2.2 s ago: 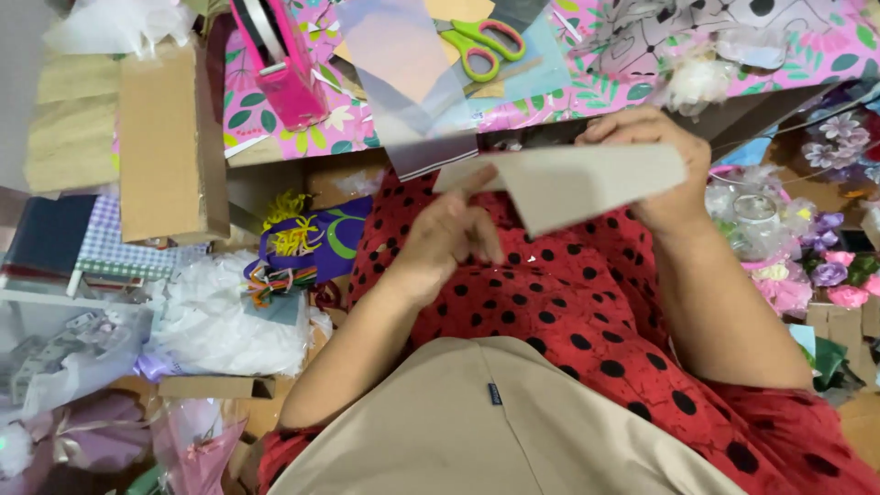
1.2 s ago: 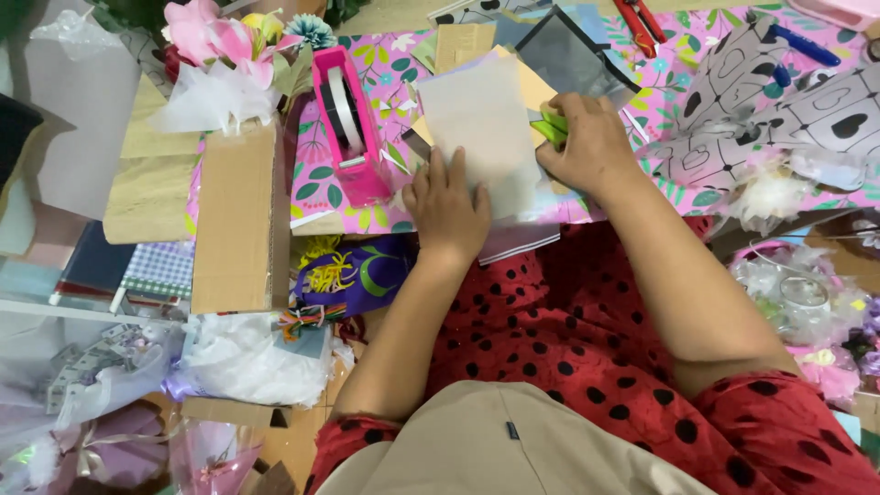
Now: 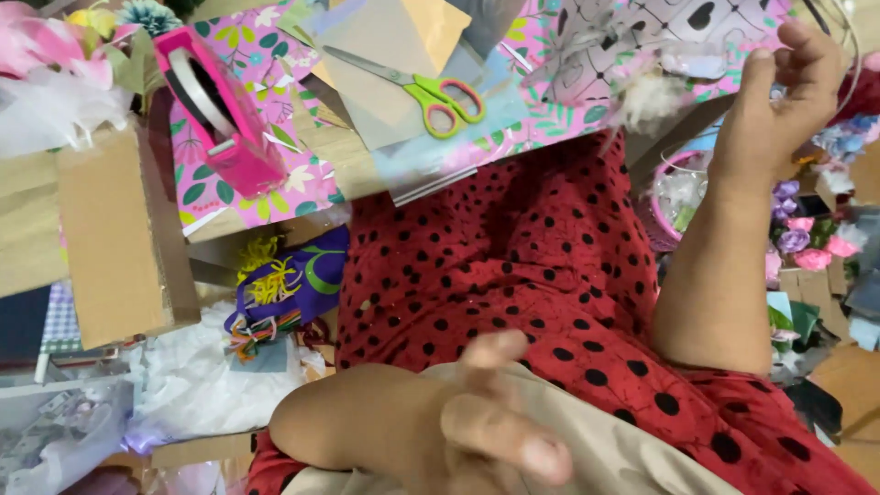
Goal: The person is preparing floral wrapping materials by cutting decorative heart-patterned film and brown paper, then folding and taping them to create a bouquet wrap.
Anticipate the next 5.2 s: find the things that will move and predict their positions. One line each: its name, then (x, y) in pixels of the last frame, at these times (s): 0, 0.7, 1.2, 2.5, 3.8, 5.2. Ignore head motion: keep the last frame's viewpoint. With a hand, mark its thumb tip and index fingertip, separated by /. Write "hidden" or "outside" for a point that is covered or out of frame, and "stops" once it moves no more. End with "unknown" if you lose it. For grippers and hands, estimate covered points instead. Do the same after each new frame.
heart-patterned film sheet: (646, 34) (646, 34) (632, 28) (512, 88) (553, 124) (295, 170)
left hand: (585, 388)/(586, 421) (636, 79)/outside (527, 14)/outside (519, 200)/(460, 130) (516, 202)/(482, 180) (349, 227)/(308, 200)
right hand: (770, 55)/(785, 31) (615, 128)/(632, 80) (614, 135)/(629, 94) (544, 210)/(577, 150) (606, 170)/(620, 138) outside

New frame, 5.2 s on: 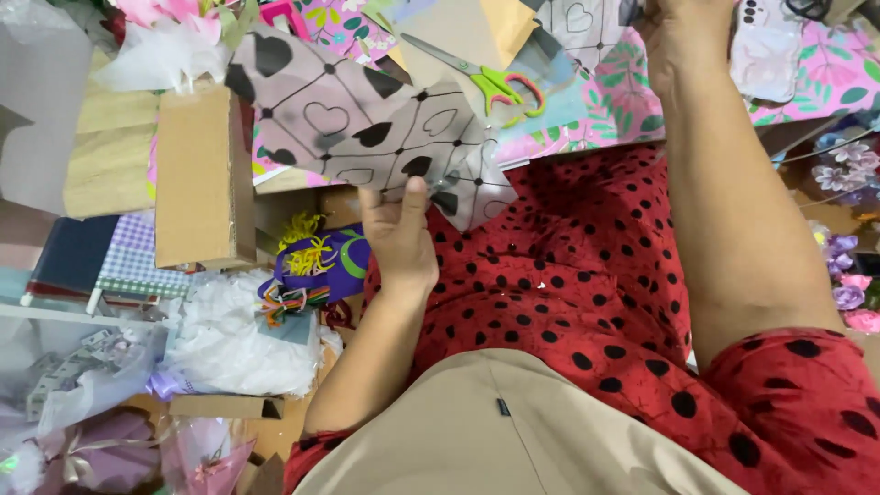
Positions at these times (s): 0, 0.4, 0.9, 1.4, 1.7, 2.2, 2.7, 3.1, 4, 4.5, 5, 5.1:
heart-patterned film sheet: (371, 127) (430, 125) (545, 200) (592, 239) (612, 253) (585, 270) (567, 290) (572, 286) (528, 228) (545, 222) (556, 207) (568, 214)
clear tape strip: hidden hidden (571, 194) (607, 227) (604, 239) (602, 256) (621, 257) (620, 256) (810, 172) (706, 103) hidden hidden
left hand: (414, 183)/(380, 153) (450, 179)/(433, 161) (565, 232)/(508, 152) (567, 225)/(574, 219) (611, 255)/(600, 212) (579, 244)/(579, 252) (557, 242)/(556, 249) (552, 242)/(554, 248) (494, 196)/(493, 198) (509, 192)/(504, 190) (519, 186)/(513, 182) (533, 193)/(529, 191)
right hand: outside (601, 115)/(584, 62) (596, 195)/(593, 187) (630, 210)/(625, 203) (629, 235)/(616, 227) (631, 254)/(623, 247) (658, 265)/(650, 253) (659, 268)/(649, 256) outside (715, 110)/(738, 91) (731, 138)/(803, 78) (659, 196)/(721, 111)

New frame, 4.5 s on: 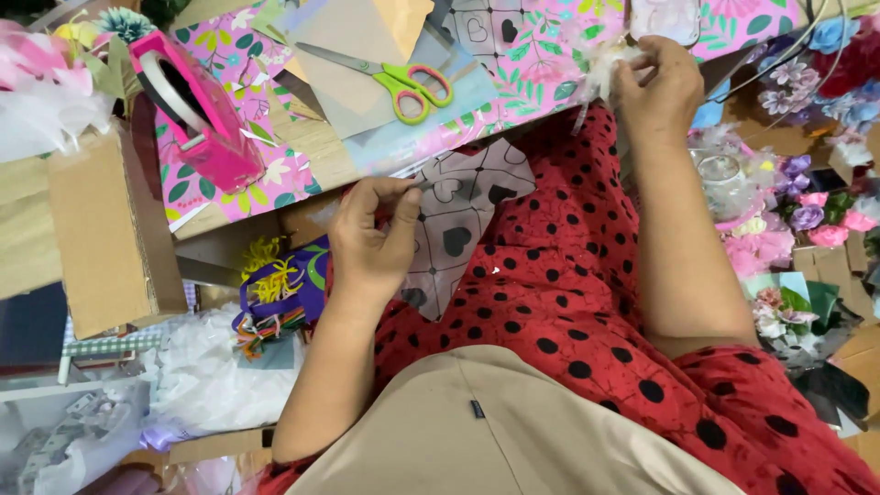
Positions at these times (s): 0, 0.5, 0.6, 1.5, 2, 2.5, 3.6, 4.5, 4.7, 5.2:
heart-patterned film sheet: (457, 217) (463, 200) (475, 206) (475, 202) (429, 167) (451, 220) (451, 222) (495, 215) (515, 222) (355, 122)
left hand: (412, 193)/(409, 192) (420, 186)/(415, 182) (436, 191)/(432, 188) (463, 212)/(454, 204) (302, 188)/(302, 174) (305, 201)/(327, 208) (306, 208)/(340, 220) (358, 207)/(327, 165) (409, 203)/(396, 165) (257, 130)/(278, 136)
right hand: (625, 63)/(642, 40) (624, 96)/(677, 23) (561, 170)/(599, 73) (513, 260)/(576, 87) (561, 158)/(577, 92) (582, 131)/(585, 134) (578, 141)/(583, 154) (618, 136)/(624, 152) (590, 150)/(589, 154) (487, 60)/(476, 44)

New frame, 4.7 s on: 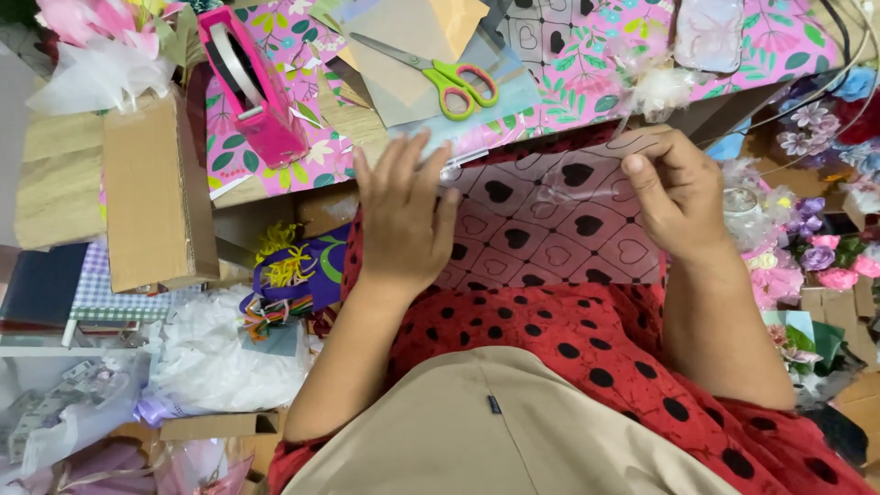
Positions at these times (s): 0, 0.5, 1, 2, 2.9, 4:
heart-patterned film sheet: (550, 220) (397, 103) (392, 40) (406, 48) stops
heart-patterned film sheet: (543, 32) (543, 32) (543, 32) outside outside (418, 180)
left hand: (452, 190)/(445, 152) (311, 108)/(329, 116) (316, 50)/(308, 32) (356, 60)/(353, 54) (397, 67)/(372, 40) (526, 189)/(496, 231)
right hand: (632, 156)/(629, 161) (538, 64)/(529, 49) (448, 111)/(502, 45) (512, 40)/outside outside (596, 163)/(612, 161)

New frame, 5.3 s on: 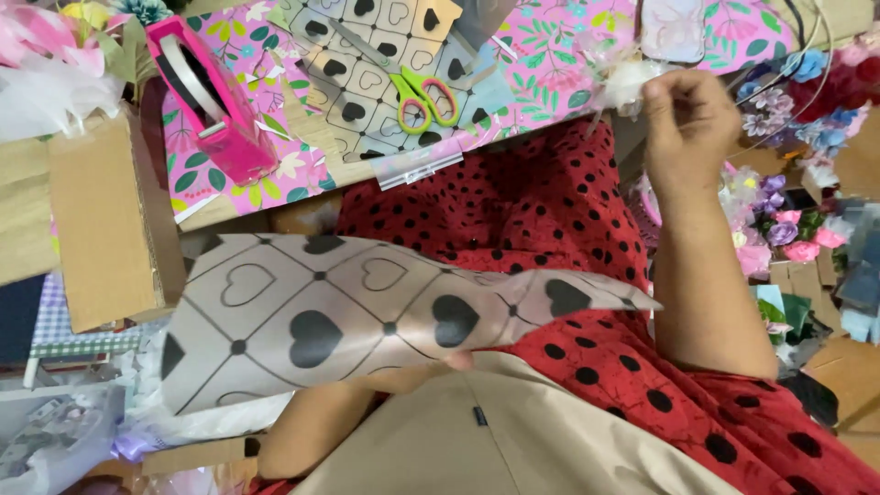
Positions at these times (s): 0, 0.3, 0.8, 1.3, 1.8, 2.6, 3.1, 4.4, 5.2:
heart-patterned film sheet: (371, 313) (347, 272) (456, 172) (458, 149) (490, 123) (523, 113) (518, 121) (494, 133) (530, 118)
clear tape strip: hidden hidden hidden hidden hidden hidden hidden (527, 222) (576, 145)
left hand: (431, 341)/(471, 343) (445, 280)/(457, 247) (400, 180)/(420, 167) (517, 191)/(520, 160) (498, 170)/(514, 159) (505, 183)/(508, 172) (498, 187)/(494, 210) (478, 176)/(479, 198) (437, 208)/(422, 142)
right hand: (652, 76)/(654, 89) (668, 42)/(662, 53) (627, 76)/(645, 65) (536, 184)/(543, 147) (535, 177)/(580, 118) (528, 171)/(528, 197) (508, 187)/(511, 198) (542, 230)/(548, 225) (582, 167)/(593, 167)

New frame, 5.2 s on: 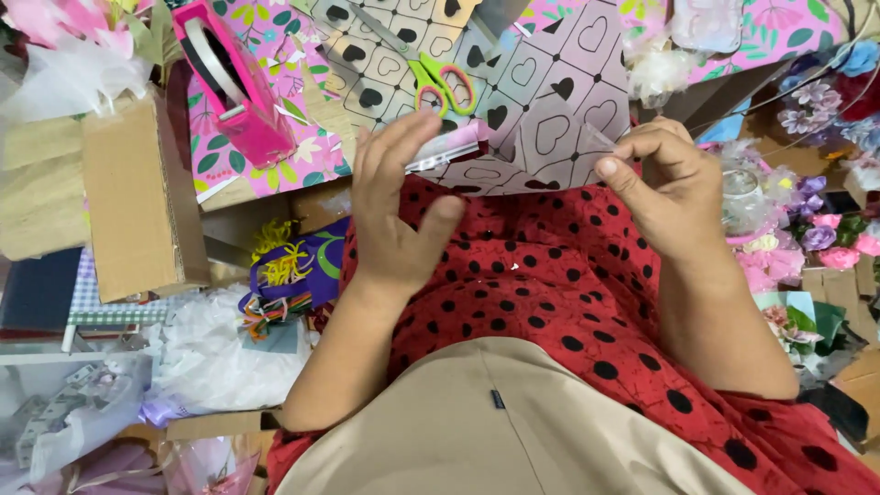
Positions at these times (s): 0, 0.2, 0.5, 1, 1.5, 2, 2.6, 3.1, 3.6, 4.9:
heart-patterned film sheet: (550, 110) (543, 111) (541, 111) (473, 250) (504, 214) (538, 164) (483, 156) (522, 129) (473, 109) (291, 20)
clear tape strip: (597, 139) (582, 156) (551, 184) (560, 176) (570, 168) (576, 170) (583, 173) (623, 85) hidden hidden
left hand: (448, 197)/(436, 131) (517, 209)/(451, 136) (504, 188)/(498, 194) (473, 174)/(469, 198) (429, 140)/(403, 83) (555, 220)/(533, 155) (523, 202)/(546, 185) (449, 181)/(468, 154) (402, 139)/(404, 96) (214, 6)/outside
right hand: (601, 162)/(614, 161) (588, 170)/(600, 171) (569, 193)/(582, 181) (584, 189)/(591, 176) (587, 176)/(587, 180) (568, 183)/(569, 190) (604, 158)/(609, 162) (652, 75)/(645, 88) (633, 90)/(653, 59) (432, 99)/(437, 49)

